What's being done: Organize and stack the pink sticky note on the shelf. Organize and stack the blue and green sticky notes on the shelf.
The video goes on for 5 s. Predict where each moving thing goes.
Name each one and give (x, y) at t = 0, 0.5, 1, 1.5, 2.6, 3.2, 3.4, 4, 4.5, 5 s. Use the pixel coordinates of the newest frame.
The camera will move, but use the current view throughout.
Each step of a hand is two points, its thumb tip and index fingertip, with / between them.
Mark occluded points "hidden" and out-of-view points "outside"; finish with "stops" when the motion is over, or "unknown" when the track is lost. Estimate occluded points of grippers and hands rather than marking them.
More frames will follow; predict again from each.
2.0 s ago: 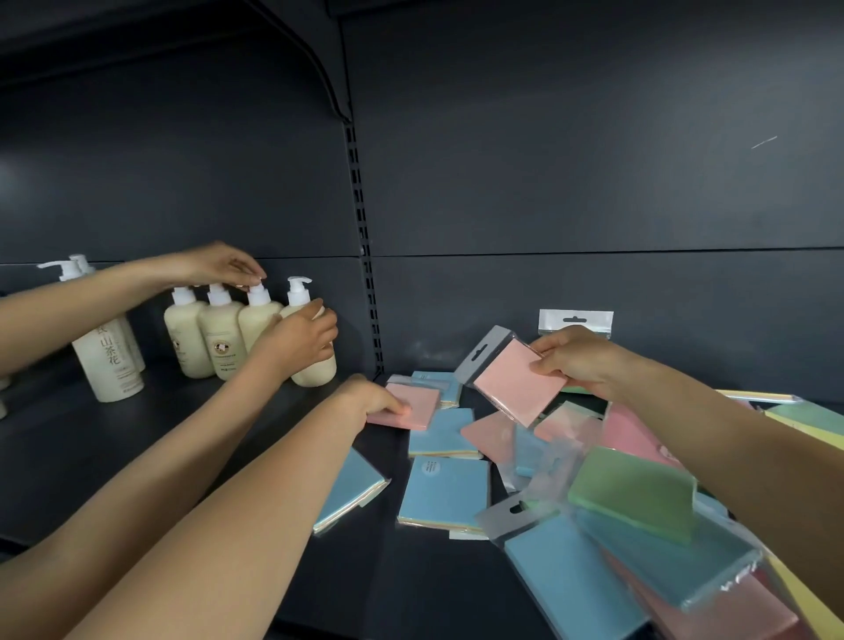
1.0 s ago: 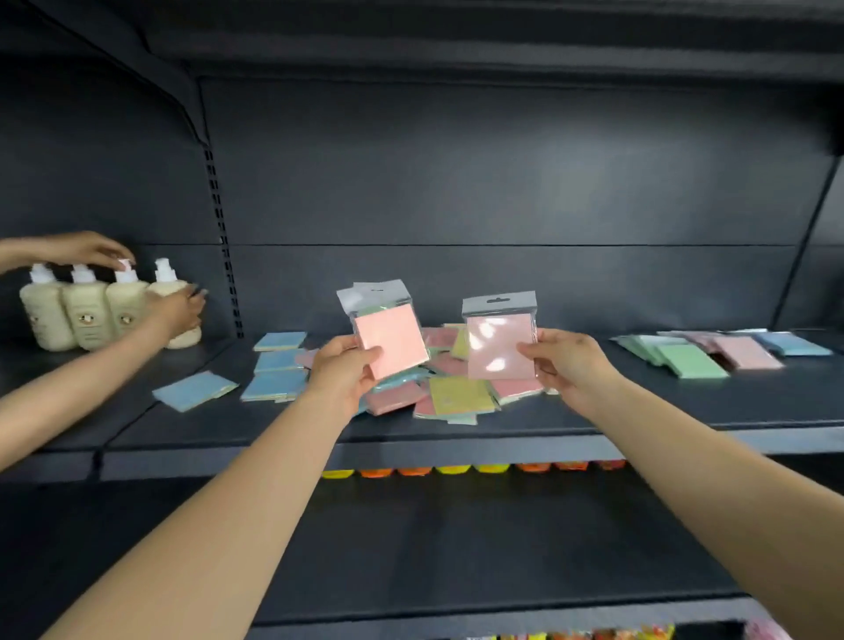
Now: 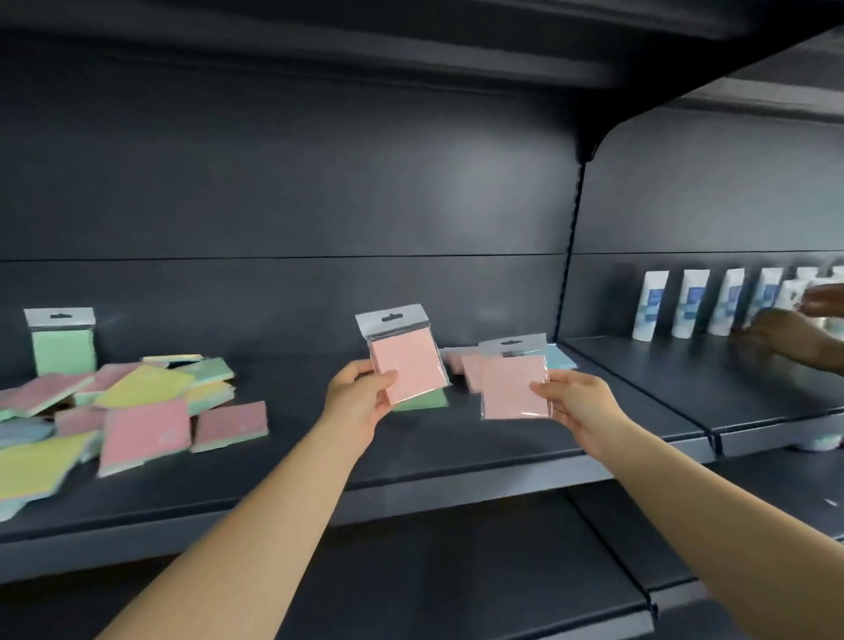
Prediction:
pink sticky note pack with hang tab: (406, 359) (440, 353) (506, 372) (505, 382) (490, 379) stops
pink sticky note pack with hang tab: (514, 381) (503, 372) (493, 345) hidden hidden hidden hidden hidden hidden hidden
green sticky note pack with hang tab: outside outside outside outside outside outside outside (52, 368) (95, 338) (194, 404)
left hand: (395, 379)/(388, 365) (432, 370)/(423, 359) (491, 380)/(485, 371) (492, 387)/(489, 384) outside outside outside outside outside outside
right hand: (530, 389)/(535, 377) (517, 378)/(519, 369) (525, 349)/(521, 358) (513, 377)/(514, 370) outside/(46, 377) outside outside (54, 371)/(66, 361) (91, 344)/(110, 336) (190, 412)/(206, 400)

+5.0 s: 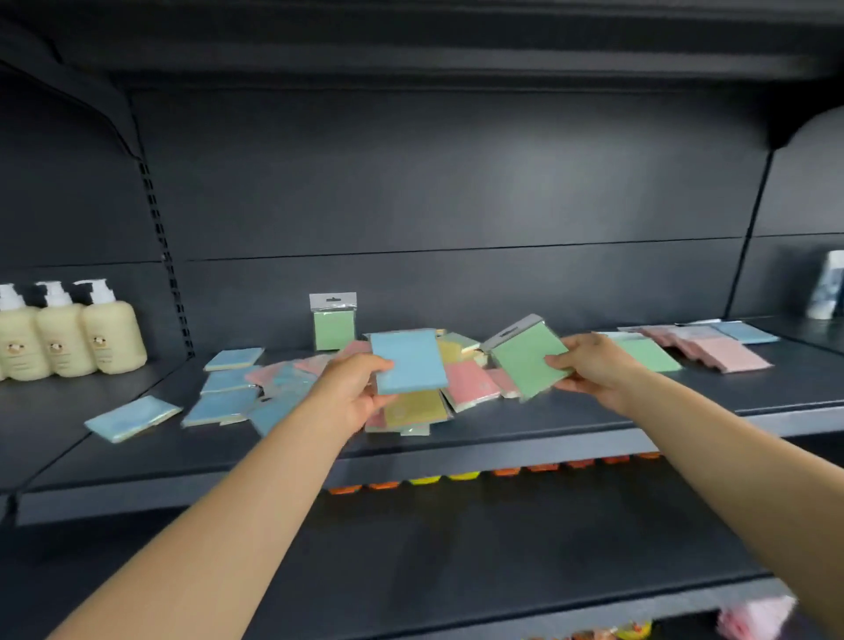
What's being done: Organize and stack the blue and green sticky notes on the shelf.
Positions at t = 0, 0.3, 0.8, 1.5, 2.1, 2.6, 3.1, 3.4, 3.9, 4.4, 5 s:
green sticky note pack with hang tab: (529, 358) (653, 377) (663, 360) (636, 366) (636, 366) (636, 366) (636, 366) (636, 366) (636, 366) (636, 366) hidden
blue sticky note pack with hang tab: (407, 360) (501, 362) (600, 323) (671, 339) outside (755, 337) (746, 343) (756, 337) stops
left hand: (391, 371)/(395, 351) (489, 364)/(486, 346) (593, 329)/(598, 316) (676, 343)/(669, 332) outside (755, 339)/(747, 338) (754, 341)/(737, 333) (766, 321)/(745, 321) (508, 350)/(491, 346) (292, 379)/(290, 381) (286, 386)/(273, 386)
right hand: (545, 362)/(541, 355) (676, 386)/(684, 369) (683, 366)/(682, 358) (721, 331)/(704, 335) outside (789, 336)/(788, 334) (776, 339)/(775, 340) (775, 321)/(774, 318) (587, 330)/(579, 311) (424, 340)/(420, 326) (336, 325)/(350, 327)

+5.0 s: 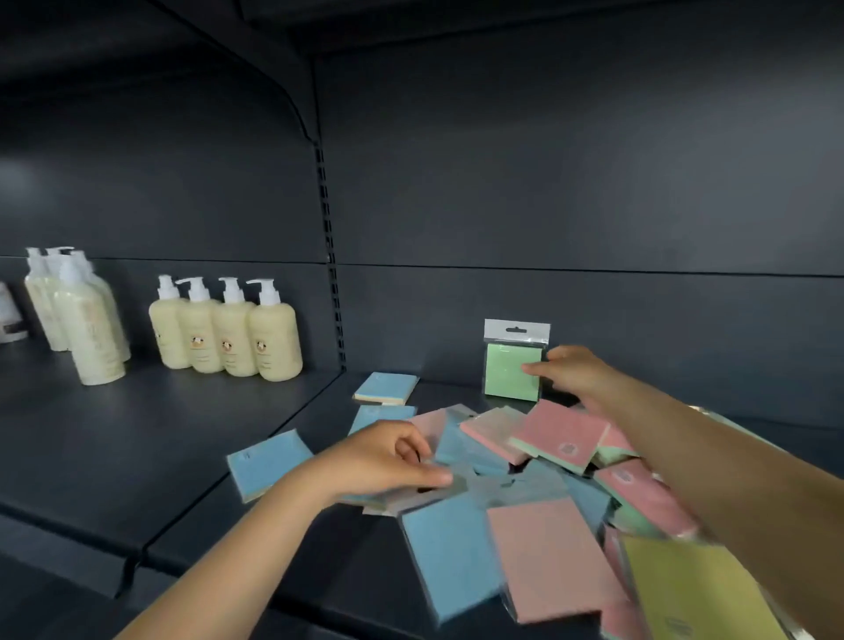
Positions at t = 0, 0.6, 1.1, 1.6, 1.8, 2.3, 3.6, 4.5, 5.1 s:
green sticky note pack with hang tab: (513, 366) (508, 366) (509, 355) (560, 318) (663, 345) outside outside stops
blue sticky note pack with hang tab: (450, 548) (456, 551) (451, 533) (409, 445) (436, 447) outside outside outside outside
left hand: (457, 482)/(435, 461) (441, 535)/(452, 456) (436, 519)/(446, 483) (391, 420)/(394, 413) (406, 418)/(405, 415) outside/(842, 611) outside outside outside
right hand: (521, 369)/(541, 376) (516, 382)/(517, 372) (519, 369)/(518, 356) (573, 340)/(570, 325) (688, 367)/(676, 356) outside outside outside outside

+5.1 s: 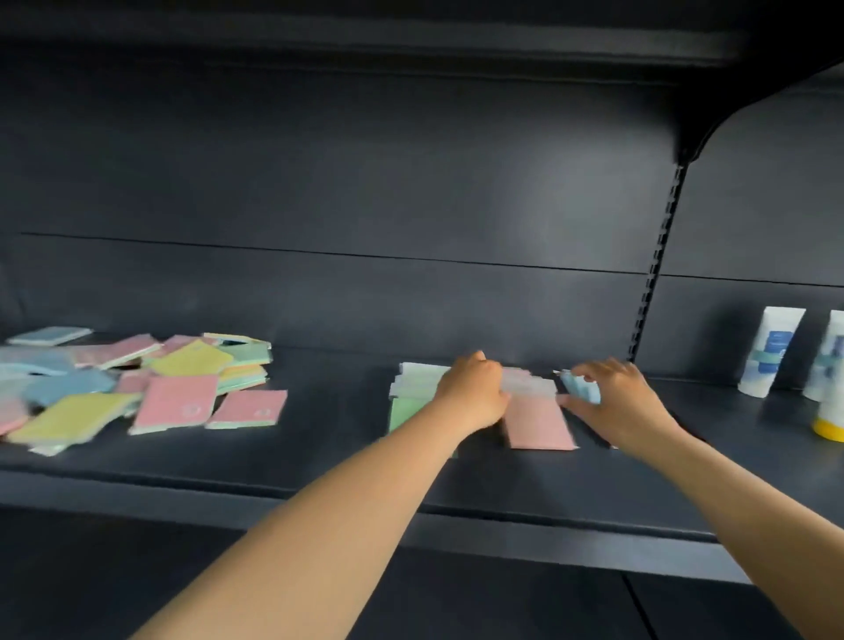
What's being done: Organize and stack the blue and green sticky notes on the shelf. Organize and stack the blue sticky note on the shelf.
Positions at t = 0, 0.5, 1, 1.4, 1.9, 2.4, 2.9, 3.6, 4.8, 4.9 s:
blue-topped multicolor sticky note pad: outside outside outside outside outside outside outside outside (280, 330) (279, 329)
blue-topped multicolor sticky note pad: outside outside outside outside outside outside outside outside (344, 374) (345, 377)
left hand: (503, 387)/(493, 376) (44, 371)/(60, 357) outside outside outside outside outside outside (270, 332)/(273, 315) (270, 331)/(272, 314)
right hand: (559, 396)/(572, 374) (147, 357)/(183, 333) outside outside outside outside outside outside/(1, 342) (361, 363)/(359, 361) (361, 366)/(364, 363)

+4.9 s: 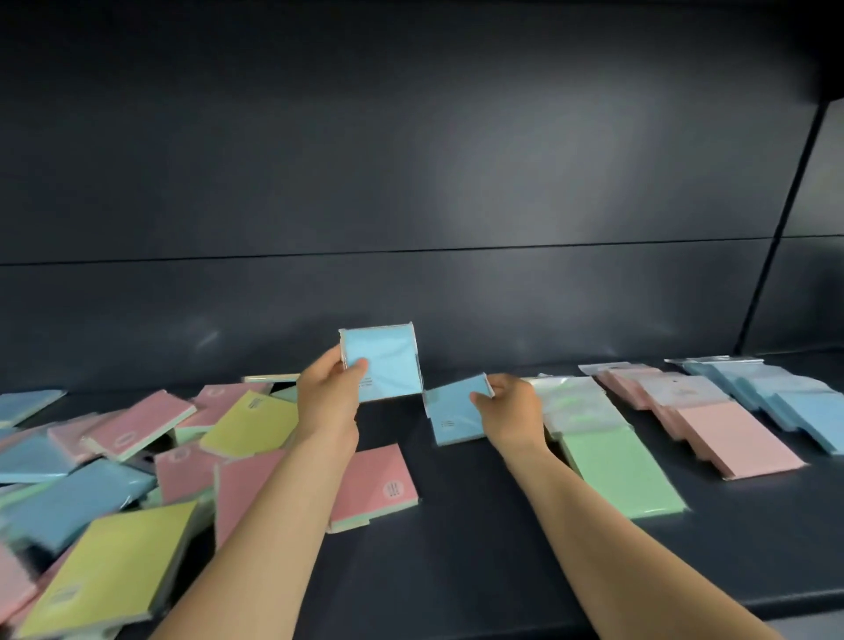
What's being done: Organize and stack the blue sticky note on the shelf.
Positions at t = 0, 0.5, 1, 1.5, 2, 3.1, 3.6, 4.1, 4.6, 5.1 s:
blue-topped multicolor sticky note pad: (381, 363) (394, 374) (463, 412) (463, 434) stops
blue sticky note pack with hang tab: (32, 458) (32, 458) (32, 458) (32, 458) (32, 458) (32, 458) (39, 466) (25, 432) outside outside
pink-topped multicolor sticky note pad: (137, 424) (137, 424) (137, 424) (137, 424) (137, 424) (128, 421) (158, 415) (170, 397) (126, 410) outside
left hand: (363, 366)/(366, 344) (374, 378)/(374, 355) (433, 400)/(433, 417) (433, 414)/(413, 439) (371, 392)/(343, 408) (35, 468)/(52, 434) (60, 463)/(50, 430) (35, 443)/(35, 428) outside outside
right hand: (478, 393)/(475, 387) (462, 373)/(472, 367) (473, 391)/(469, 382) (480, 418)/(498, 419) (433, 388)/(445, 355) (91, 444)/(154, 388) (147, 431)/(161, 396) (166, 407)/(182, 395) (133, 424)/(133, 410) outside

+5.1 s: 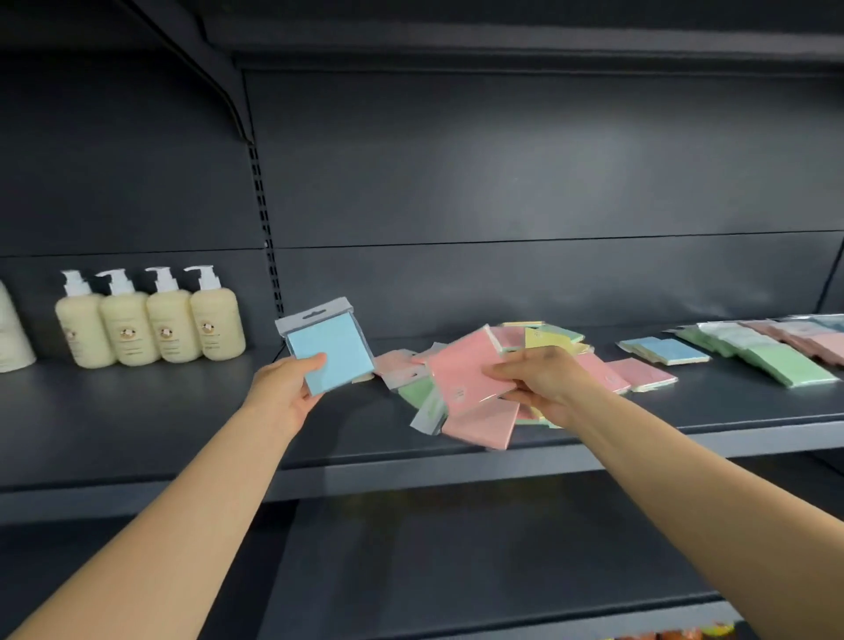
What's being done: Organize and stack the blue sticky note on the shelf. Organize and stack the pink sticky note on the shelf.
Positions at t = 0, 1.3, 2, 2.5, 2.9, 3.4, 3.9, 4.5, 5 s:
blue sticky note pack with hang tab: (327, 348) (308, 351) (664, 356) outside outside outside outside outside hidden
pink-topped multicolor sticky note pad: (471, 371) (355, 421) stops
left hand: (329, 362)/(323, 353) (305, 363)/(301, 354) (640, 370)/(640, 356) outside outside outside outside outside (598, 378)/(561, 357)
right hand: (480, 374)/(486, 369) (363, 380)/(390, 404) (682, 377)/(690, 381) outside outside outside outside outside (715, 375)/(680, 332)

